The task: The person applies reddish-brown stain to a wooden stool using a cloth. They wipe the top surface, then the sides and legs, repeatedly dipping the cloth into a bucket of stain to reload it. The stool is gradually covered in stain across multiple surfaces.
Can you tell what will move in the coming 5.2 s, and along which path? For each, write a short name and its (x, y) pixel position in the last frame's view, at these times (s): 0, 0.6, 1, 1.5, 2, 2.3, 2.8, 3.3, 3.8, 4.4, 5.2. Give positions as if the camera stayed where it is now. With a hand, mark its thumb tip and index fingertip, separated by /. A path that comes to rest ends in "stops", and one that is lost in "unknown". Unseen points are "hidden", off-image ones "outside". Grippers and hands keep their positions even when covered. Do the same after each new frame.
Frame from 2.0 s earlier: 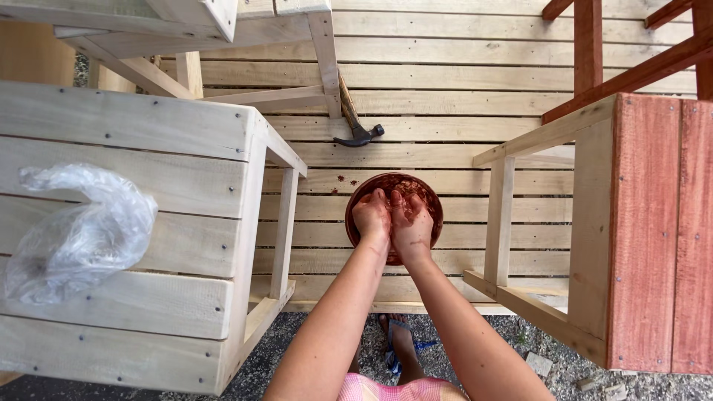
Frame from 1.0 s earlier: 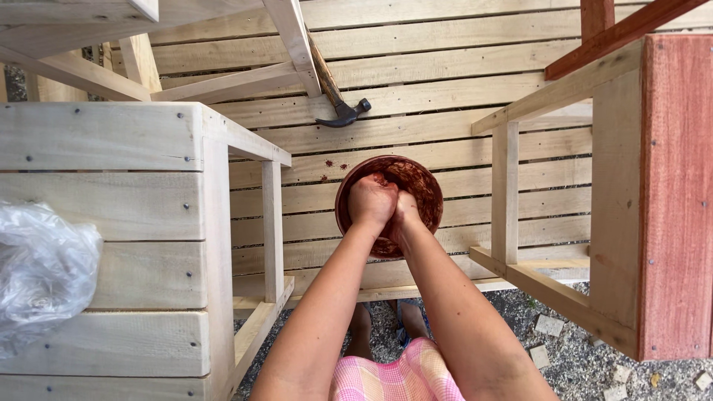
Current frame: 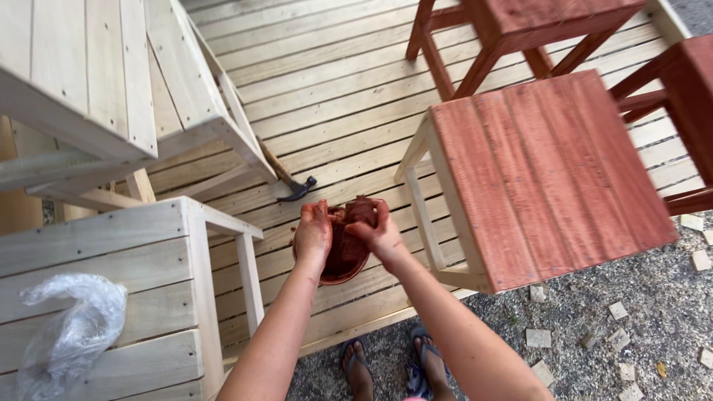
stain-soaked reddish-brown cloth: (356, 216) (579, 79) (525, 90) (525, 98) (564, 184) (584, 223) (570, 159) (542, 150) (514, 97) (532, 84) (566, 168)
left hand: (322, 196)/(327, 204) (496, 198)/(479, 171) (481, 219)/(446, 187) (490, 221)/(453, 186) (484, 213)/(447, 180) (484, 210)/(447, 178) (473, 211)/(438, 182) (459, 173)/(417, 147) (461, 176)/(417, 151) (465, 176)/(421, 154) (457, 169)/(420, 149)
right hand: (349, 226)/(358, 201) (570, 100)/(576, 56) (511, 113)/(502, 77) (508, 102)/(513, 84) (549, 195)/(550, 178) (571, 247)/(565, 224) (575, 115)/(574, 106) (546, 165)/(532, 141) (510, 86)/(518, 74) (522, 79)/(514, 69) (555, 190)/(547, 168)

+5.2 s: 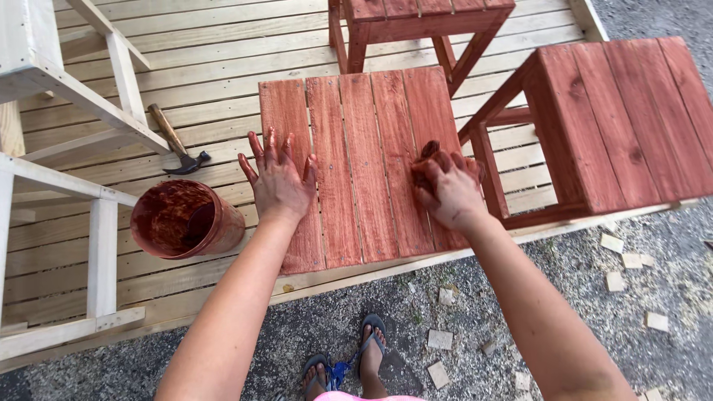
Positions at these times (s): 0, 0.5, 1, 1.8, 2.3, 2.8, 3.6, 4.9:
stain-soaked reddish-brown cloth: (435, 169) (459, 244) (461, 96) (432, 95) (454, 204) (466, 224) (421, 69) (460, 250)
right hand: (421, 192)/(419, 168) (454, 264)/(444, 250) (476, 51)/(464, 50) (420, 102)/(424, 82) (435, 220)/(438, 197) (458, 231)/(453, 219) (396, 79)/(413, 71) (433, 263)/(444, 251)

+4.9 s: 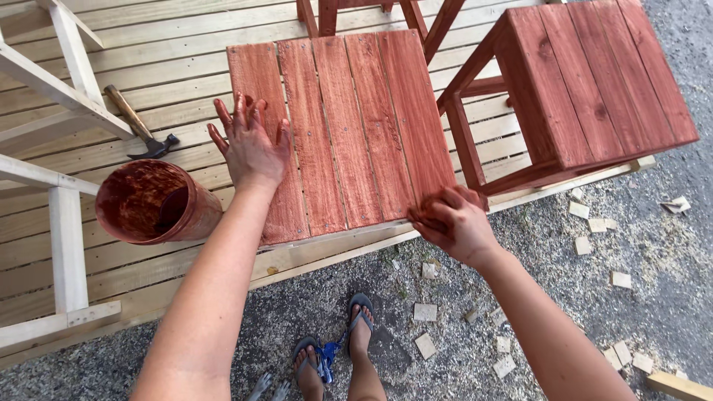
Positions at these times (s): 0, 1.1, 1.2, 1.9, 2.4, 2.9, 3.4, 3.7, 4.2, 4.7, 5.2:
stain-soaked reddish-brown cloth: (441, 212) (367, 53) (366, 43) (388, 132) (409, 204) (382, 142) (380, 143) (376, 118) (343, 120) (337, 107) (363, 69)
left hand: (286, 118)/(261, 102) (288, 124)/(258, 107) (290, 125)/(258, 107) (285, 120)/(259, 103) (325, 132)/(310, 97) (363, 119)/(363, 103) (375, 118)/(376, 85) (333, 72)/(348, 38) (337, 61)/(340, 43) (260, 35)/(307, 28) (271, 14)/outside
right hand: (417, 227)/(427, 214) (353, 37)/(359, 23) (341, 62)/(344, 29) (365, 152)/(373, 137) (402, 187)/(401, 188) (415, 127)/(417, 77) (411, 100)/(408, 51) (447, 62)/(432, 45) (365, 124)/(369, 154) (405, 88)/(394, 88) (454, 21)/outside

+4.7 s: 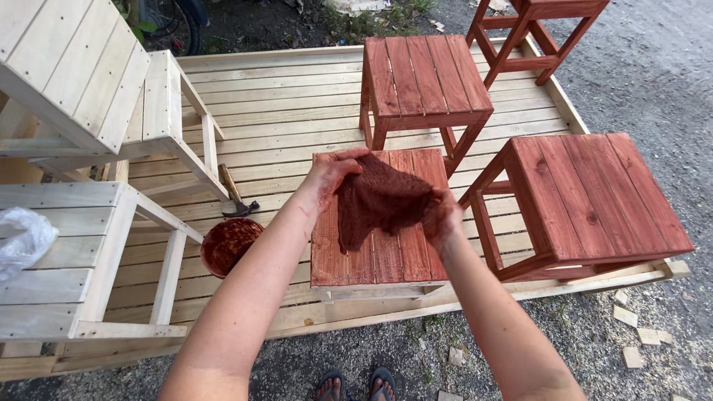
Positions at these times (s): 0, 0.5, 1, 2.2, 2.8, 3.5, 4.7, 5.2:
stain-soaked reddish-brown cloth: (381, 199) (401, 178) (396, 142) (379, 204) (381, 220) (387, 265) (422, 240) (440, 173)
left hand: (341, 160)/(368, 154) (347, 143)/(350, 124) (335, 112)/(335, 101) (384, 209)/(378, 186) (389, 243)/(374, 207) (389, 299)/(375, 255) (410, 244)/(406, 236) (352, 224)/(340, 208)
right hand: (434, 189)/(425, 189) (463, 155)/(464, 134) (466, 120)/(461, 112) (380, 216)/(380, 191) (380, 246)/(380, 215) (391, 291)/(387, 257) (458, 216)/(432, 204) (438, 169)/(442, 152)

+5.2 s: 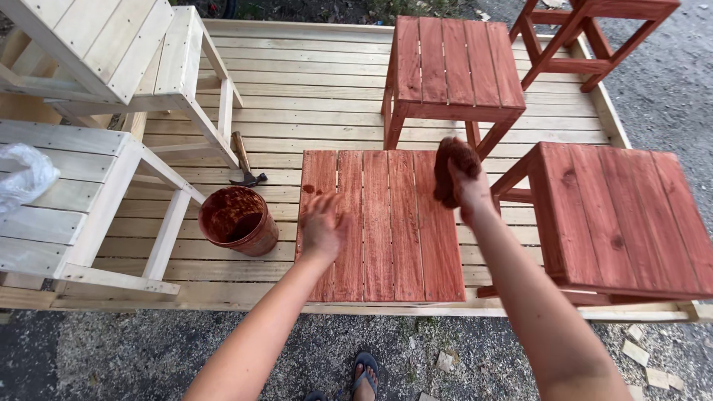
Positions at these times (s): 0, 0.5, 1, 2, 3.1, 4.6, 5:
stain-soaked reddish-brown cloth: (453, 170) (434, 163) (442, 206) (485, 272) (406, 180) (393, 160) (376, 167)
left hand: (350, 211)/(341, 193) (322, 223)/(302, 203) (325, 220)/(306, 200) (326, 214)/(307, 196) (329, 212)/(310, 190) stops
right hand: (451, 166)/(459, 148) (415, 182)/(419, 147) (425, 229)/(424, 193) (515, 244)/(477, 231) (381, 190)/(384, 160) (392, 139)/(388, 127) (360, 174)/(356, 144)

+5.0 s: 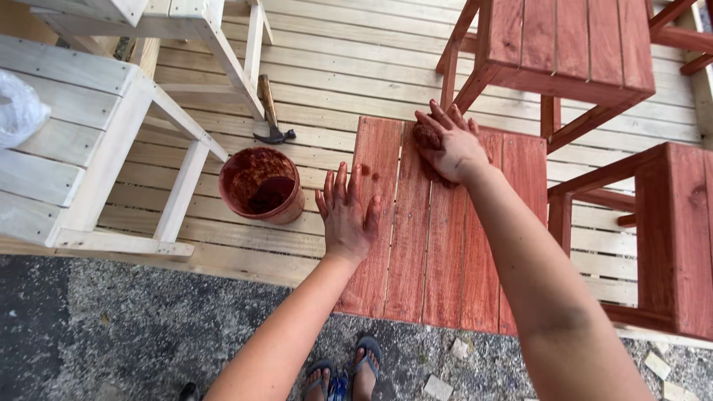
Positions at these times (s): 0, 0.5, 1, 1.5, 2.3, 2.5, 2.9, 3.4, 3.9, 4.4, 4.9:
stain-soaked reddish-brown cloth: (441, 146) (445, 199) (441, 303) (466, 277) (395, 137) (396, 152) (389, 225) (386, 297) (445, 224) (450, 128) (439, 166)
left hand: (379, 196)/(355, 164) (382, 197)/(361, 163) (385, 188)/(363, 157) (375, 190)/(354, 159) (353, 191)/(331, 162) (342, 191)/(325, 163) (313, 191)/(295, 166) (326, 207)/(312, 185) (322, 194)/(309, 178) (301, 185)/(297, 170) (309, 186)/(306, 170)
right hand: (420, 152)/(419, 113) (422, 211)/(430, 165) (412, 319)/(424, 268) (485, 255)/(464, 226) (358, 150)/(364, 108) (359, 172)/(363, 131) (357, 250)/(357, 202) (356, 331)/(347, 288) (484, 192)/(445, 172) (425, 133)/(432, 91) (407, 185)/(409, 148)

